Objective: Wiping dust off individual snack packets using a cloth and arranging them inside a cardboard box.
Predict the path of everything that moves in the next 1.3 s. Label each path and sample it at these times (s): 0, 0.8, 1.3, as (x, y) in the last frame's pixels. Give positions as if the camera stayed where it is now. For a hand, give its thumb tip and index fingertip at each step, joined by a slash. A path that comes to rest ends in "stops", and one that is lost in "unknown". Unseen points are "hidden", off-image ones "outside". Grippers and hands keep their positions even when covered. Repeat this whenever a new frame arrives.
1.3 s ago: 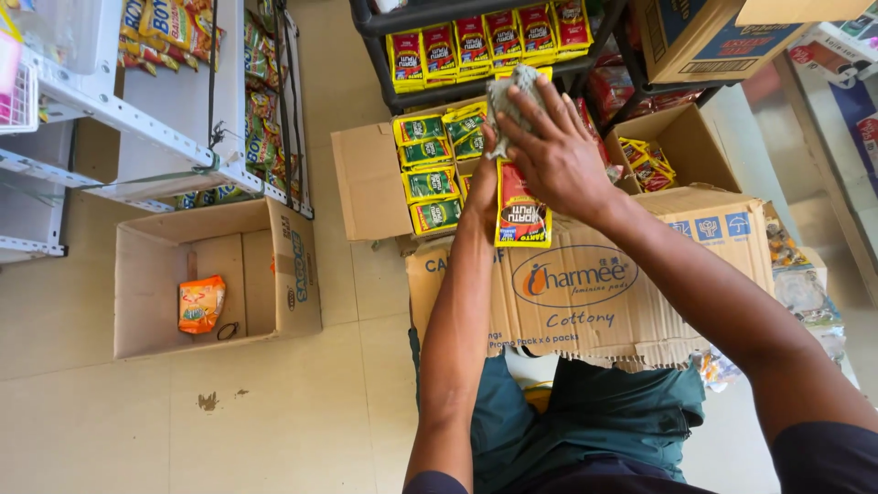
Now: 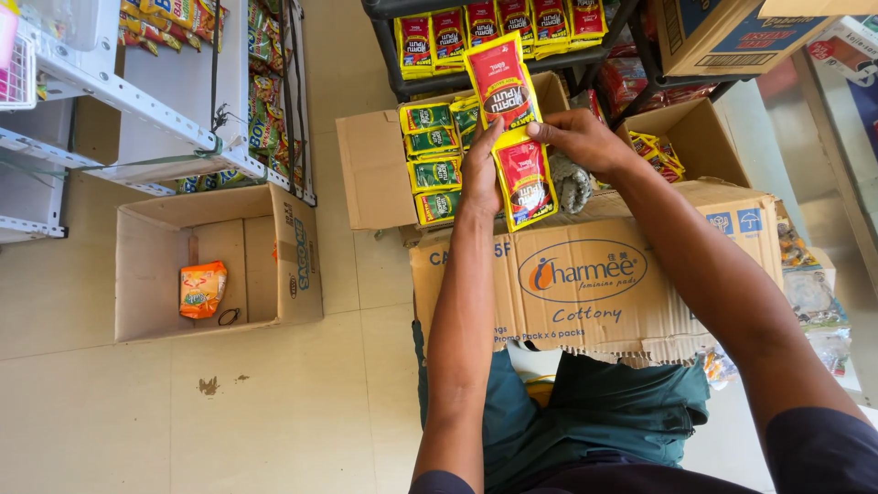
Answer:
red and yellow sachet strip: (513, 133) (537, 91) (527, 99)
left hand: (496, 120)/(504, 96) (507, 134)/(547, 132) (499, 131)/(524, 125)
right hand: (531, 127)/(527, 138) (543, 86)/(538, 75) (543, 117)/(534, 100)

